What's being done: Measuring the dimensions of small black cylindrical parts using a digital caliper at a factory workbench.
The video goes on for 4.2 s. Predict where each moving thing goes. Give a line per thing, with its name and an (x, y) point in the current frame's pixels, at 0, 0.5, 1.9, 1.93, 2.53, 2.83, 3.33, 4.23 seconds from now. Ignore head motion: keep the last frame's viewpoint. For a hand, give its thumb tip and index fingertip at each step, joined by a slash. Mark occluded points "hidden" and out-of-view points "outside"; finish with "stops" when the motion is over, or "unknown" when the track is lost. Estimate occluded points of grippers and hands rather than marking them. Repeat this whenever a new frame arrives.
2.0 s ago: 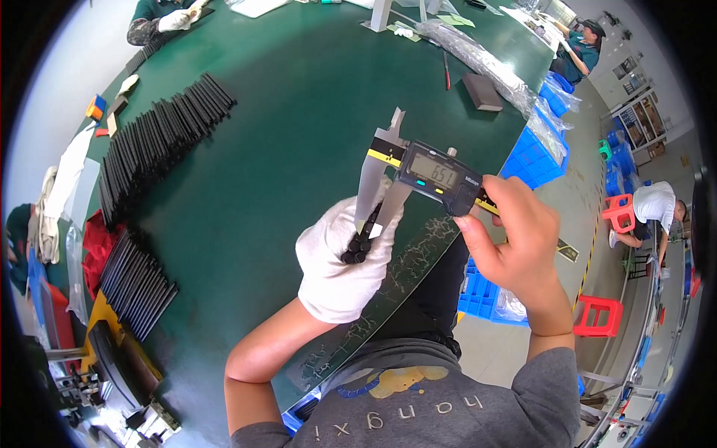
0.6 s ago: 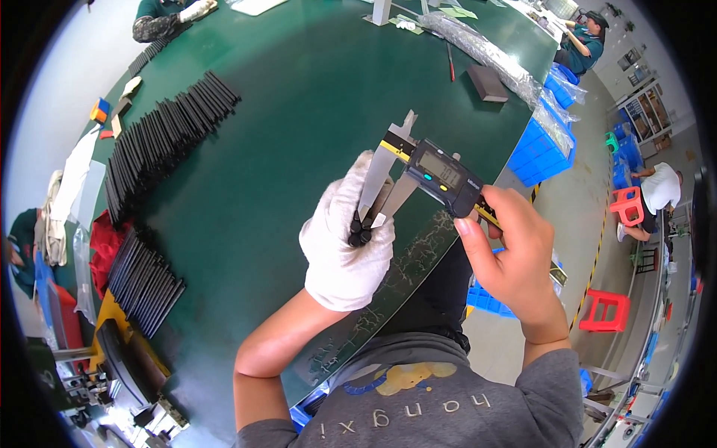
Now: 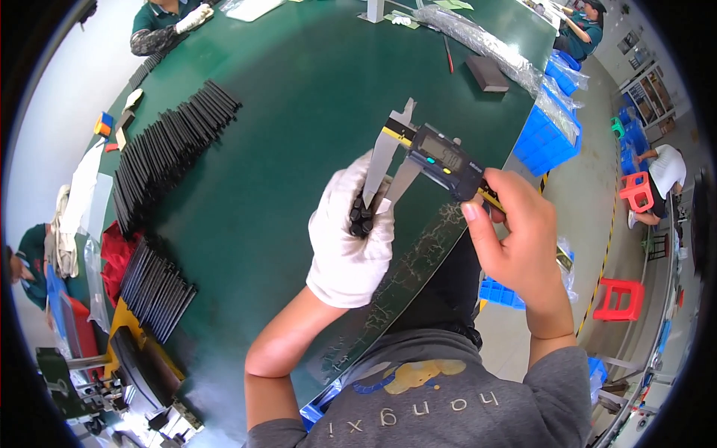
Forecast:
digital caliper: (436, 160) (427, 148) (434, 153) (434, 154) (433, 149) (435, 151) (429, 157) (424, 155)
bundle of black rods: (361, 217) (380, 222) (378, 212) (378, 213) (373, 212) (385, 207) (383, 212) (367, 210)
left hand: (380, 193)/(367, 157) (409, 236)/(420, 217) (396, 190)/(390, 168) (394, 190)/(389, 167) (394, 194)/(392, 174) (409, 208)/(414, 185) (411, 216)/(416, 196) (381, 184)/(371, 162)
right hand: (461, 207)/(481, 184) (460, 177)/(471, 143) (465, 192)/(488, 165) (464, 192)/(489, 166) (468, 189)/(485, 161) (469, 184)/(482, 157) (460, 189)/(481, 161) (458, 197)/(484, 171)

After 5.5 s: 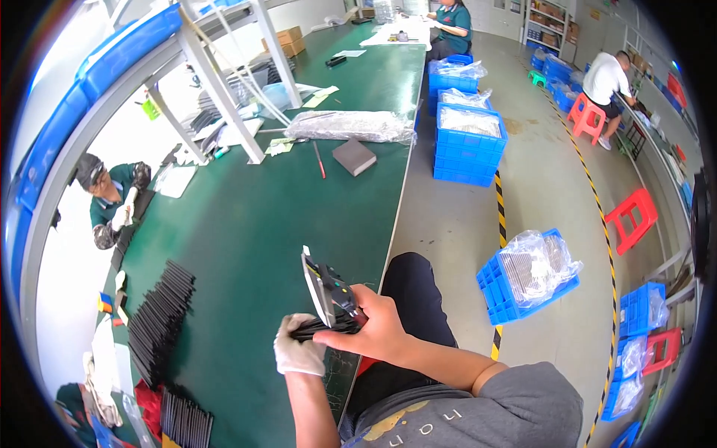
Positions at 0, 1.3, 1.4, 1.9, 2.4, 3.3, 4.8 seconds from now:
digital caliper: (332, 291) (284, 264) (305, 265) (322, 268) (331, 253) (332, 267) (313, 270)
bundle of black rods: (323, 328) (286, 337) (290, 338) (293, 341) (286, 320) (297, 337) (294, 345)
left hand: (287, 313)/(286, 326) (297, 324)/(290, 311) (304, 324)/(295, 312) (308, 322)/(296, 304) (305, 307)/(295, 294) (314, 319)/(300, 308) (307, 330)/(303, 311)
right hand: (317, 337)/(336, 306) (311, 289)/(312, 263) (331, 287)/(331, 260) (348, 288)/(346, 263) (355, 277)/(355, 256) (357, 291)/(362, 265) (342, 284)/(344, 259)

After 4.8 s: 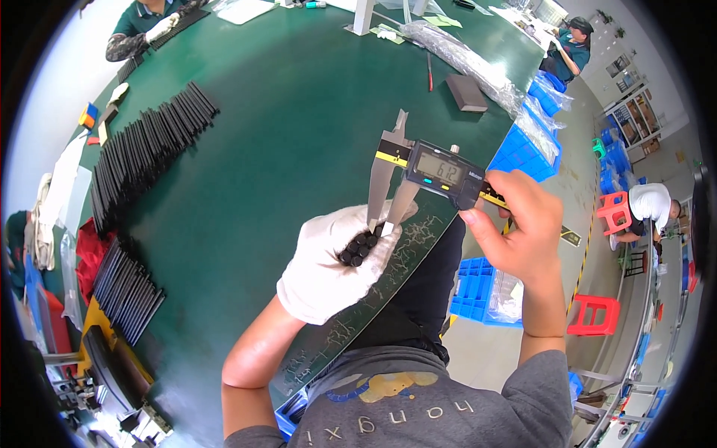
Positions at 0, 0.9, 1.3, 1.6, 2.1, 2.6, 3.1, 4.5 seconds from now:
bundle of black rods: (360, 248) (358, 247) (354, 248) (363, 240) (365, 238) (363, 238) (361, 242) (365, 233)
left hand: (385, 236)/(400, 212) (385, 239)/(401, 216) (387, 241)/(403, 212) (390, 228)/(402, 204) (395, 226)/(401, 206) (385, 234)/(393, 216) (386, 232)/(393, 215) (383, 225)/(384, 193)
right hand: (462, 209)/(484, 186) (460, 212)/(482, 186) (457, 212)/(481, 184) (467, 214)/(487, 185) (462, 215)/(493, 193) (468, 220)/(490, 191) (459, 222)/(488, 202) (461, 222)/(482, 190)

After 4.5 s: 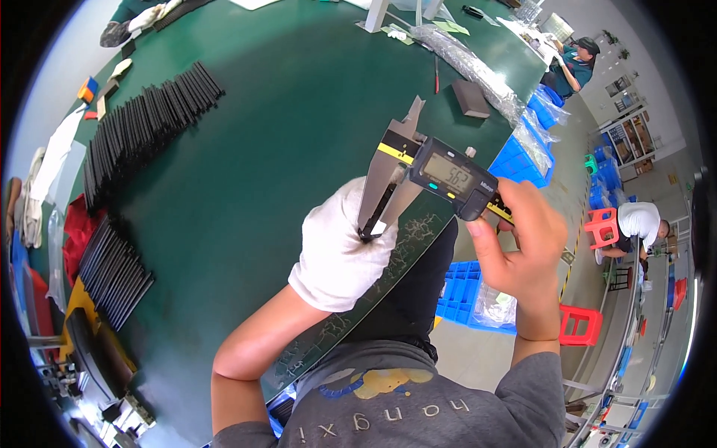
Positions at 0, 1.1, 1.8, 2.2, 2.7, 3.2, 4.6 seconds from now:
digital caliper: (445, 177) (442, 159) (432, 161) (435, 164) (486, 126) (434, 161) (429, 172)
bundle of black rods: (371, 224) (369, 219) (373, 234) (374, 235) (378, 226) (317, 178) (163, 109)
left hand: (388, 218)/(393, 186) (397, 238)/(407, 221) (387, 273)/(405, 248) (393, 267)/(407, 248) (400, 249)/(409, 234) (333, 151)/(333, 169) (178, 91)/(163, 104)
right hand: (466, 219)/(489, 189) (469, 199)/(494, 169) (459, 193)/(488, 167) (462, 193)/(494, 164) (485, 167)/(499, 139) (437, 180)/(443, 176) (432, 188)/(443, 179)

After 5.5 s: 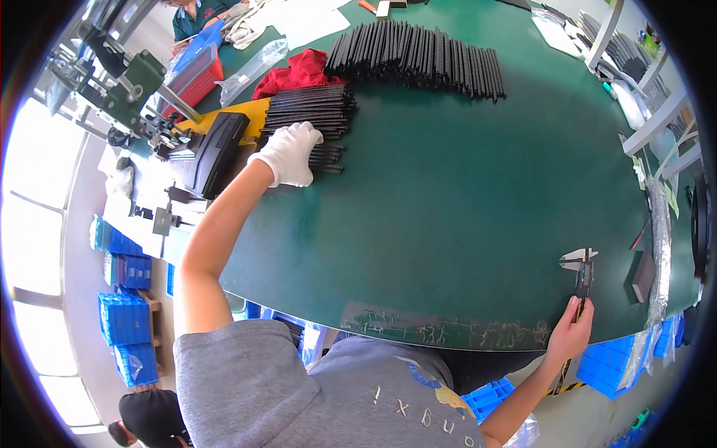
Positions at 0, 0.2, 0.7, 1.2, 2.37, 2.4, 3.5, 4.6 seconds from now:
digital caliper: (583, 282) (581, 280) (580, 278) (580, 276) (616, 322) (615, 319) (610, 308) (596, 296)
bundle of black rods: (311, 158) (304, 172) (302, 171) (309, 164) (534, 275) (533, 276) (528, 294) (525, 292)
left hand: (302, 165)/(315, 140) (298, 180)/(307, 164) (313, 175)/(321, 162) (327, 171)/(330, 154) (554, 296)/(554, 285) (552, 297)/(555, 286) (543, 307)/(563, 304) (527, 315)/(560, 317)
right hand: (575, 298)/(584, 297) (573, 297)/(582, 296) (573, 295)/(582, 294) (573, 293)/(583, 290) (598, 347)/(617, 338) (598, 346)/(617, 340) (595, 347)/(623, 327) (590, 329)/(617, 327)

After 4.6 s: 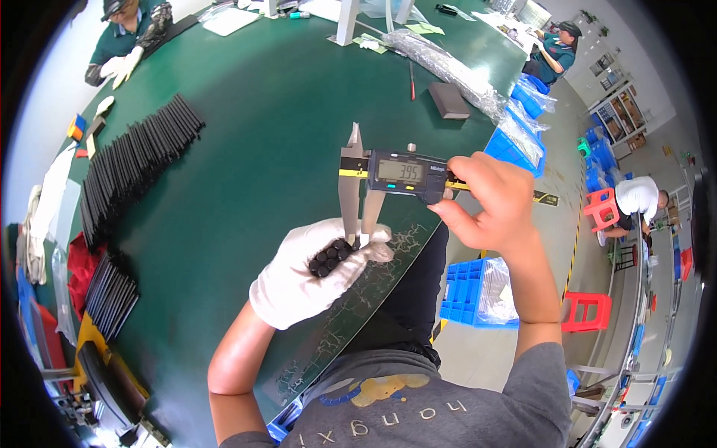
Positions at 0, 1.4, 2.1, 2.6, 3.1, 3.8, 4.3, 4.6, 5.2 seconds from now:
digital caliper: (403, 178) (417, 185) (418, 184) (411, 191) (405, 187) (415, 186) (405, 190) (408, 190) (399, 195)
bundle of black rods: (333, 256) (343, 245) (344, 247) (344, 246) (340, 246) (344, 242) (337, 250) (345, 241) (339, 246)
left hand: (359, 264)/(385, 234) (375, 234)/(374, 216) (373, 234)/(373, 217) (363, 228)/(352, 203) (359, 224)/(346, 201) (364, 242)/(369, 222) (363, 242)/(369, 223) (359, 225)/(358, 211) (357, 230)/(352, 209)
right hand: (431, 202)/(453, 172) (441, 222)/(459, 191) (443, 222)/(457, 182) (436, 234)/(453, 194) (426, 229)/(458, 208) (440, 222)/(461, 197) (436, 227)/(454, 198) (438, 231)/(457, 200) (429, 234)/(456, 207)

